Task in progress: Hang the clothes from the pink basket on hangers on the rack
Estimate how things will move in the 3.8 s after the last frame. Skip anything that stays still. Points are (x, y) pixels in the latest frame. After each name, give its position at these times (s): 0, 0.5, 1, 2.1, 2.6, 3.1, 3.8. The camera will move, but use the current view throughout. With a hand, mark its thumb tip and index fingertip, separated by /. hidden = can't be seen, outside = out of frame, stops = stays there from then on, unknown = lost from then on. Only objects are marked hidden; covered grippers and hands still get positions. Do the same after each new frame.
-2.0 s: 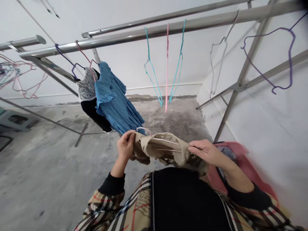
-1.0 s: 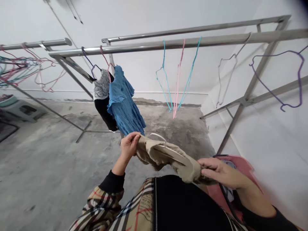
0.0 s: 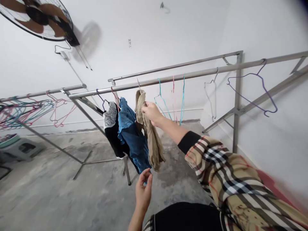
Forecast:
khaki shirt: (151, 133) (153, 119) stops
turquoise hanger: (162, 103) (162, 103) (157, 101) outside outside outside outside
light lavender-grey shirt: (254, 186) (254, 186) (254, 186) (254, 186) (261, 195) (284, 185) outside
left hand: (152, 174)/(150, 170) (151, 178)/(149, 173) (154, 178)/(153, 174) (239, 189)/(238, 183) (253, 183)/(248, 180) (274, 168)/(270, 169) outside
right hand: (142, 111)/(140, 108) (158, 110)/(161, 101) (161, 122)/(157, 122) outside outside outside outside

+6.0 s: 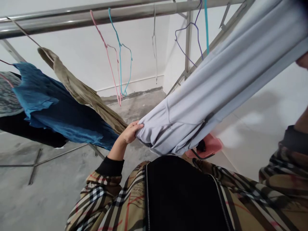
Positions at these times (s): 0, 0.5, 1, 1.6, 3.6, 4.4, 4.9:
turquoise hanger: hidden (220, 106) (212, 142) (194, 135) (152, 114) (165, 119) (166, 111)
light lavender-grey shirt: (212, 96) (178, 130) (152, 128) (174, 123) (170, 127) (173, 126) (171, 132)
left hand: (144, 126)/(147, 125) (142, 120)/(148, 121) (140, 107)/(151, 107) (172, 128)/(173, 128) (133, 121)/(133, 122) (146, 125)/(146, 125) (154, 127)/(154, 128)

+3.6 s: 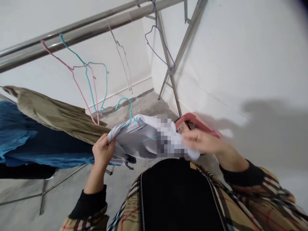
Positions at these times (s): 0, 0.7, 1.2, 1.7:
turquoise hanger: (135, 125) (145, 129) (142, 121) (98, 140)
light lavender-grey shirt: (149, 137) (151, 137) (149, 143) (124, 146)
left hand: (114, 137)/(116, 138) (127, 139)/(128, 139) (133, 141)/(134, 141) (135, 153)/(128, 143)

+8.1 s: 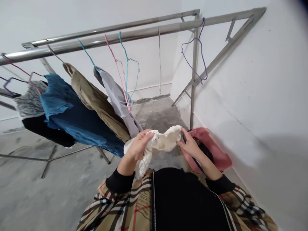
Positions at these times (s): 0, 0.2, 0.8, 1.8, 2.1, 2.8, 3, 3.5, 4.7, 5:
cream lace garment: (154, 144) (150, 150) (146, 160) (139, 159) (143, 158) (141, 159) (144, 158) (146, 156) (145, 155) (145, 155)
pink hanger: (121, 78) (121, 78) (121, 78) (135, 76) (140, 75) (150, 72) (146, 74) (146, 74) (148, 75) (149, 75)
turquoise hanger: (132, 75) (132, 75) (132, 75) (136, 69) (148, 66) (171, 61) (171, 62) (167, 62) stops
left hand: (153, 132)/(153, 135) (149, 137)/(149, 141) (133, 148)/(134, 152) (133, 143)/(135, 146) (135, 143)/(137, 146) (138, 142)/(140, 145) (139, 142)/(141, 145) stops
right hand: (178, 140)/(179, 127) (168, 128)/(165, 122) (124, 84)/(125, 81) (143, 79)/(141, 79) unknown

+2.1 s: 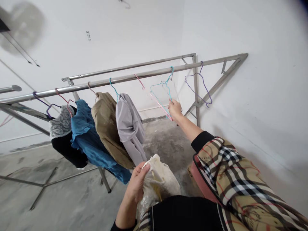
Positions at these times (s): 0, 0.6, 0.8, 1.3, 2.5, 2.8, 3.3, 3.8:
cream lace garment: (160, 182) (158, 183) (161, 182) (163, 180) (162, 178) (161, 178) (170, 165) (192, 148)
pink hanger: (153, 100) (161, 97) (158, 99) (158, 99) (160, 100) (161, 100) (163, 99) (165, 101)
turquoise hanger: (161, 94) (179, 90) (179, 91) (176, 91) (173, 90) (175, 91) (180, 88) (180, 88)
left hand: (151, 164)/(152, 168) (154, 164)/(155, 167) (156, 164)/(157, 167) (156, 164)/(156, 166) (156, 163)/(156, 166) (157, 162)/(156, 166) (185, 127)/(178, 117) (189, 118)/(181, 113)

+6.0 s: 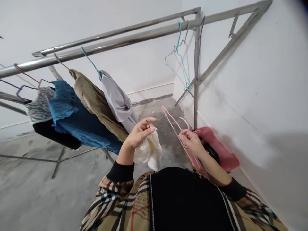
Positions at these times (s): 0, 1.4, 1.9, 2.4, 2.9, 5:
cream lace garment: (150, 149) (159, 150) (158, 143) (165, 153) (162, 150) (174, 145)
pink hanger: hidden (197, 151) (185, 155) (190, 154) (179, 152) (163, 144)
left hand: (154, 129)/(155, 120) (156, 137)/(155, 136) (165, 141)/(162, 141) (158, 139)/(156, 140) (171, 145)/(170, 145) (144, 147)/(148, 144)

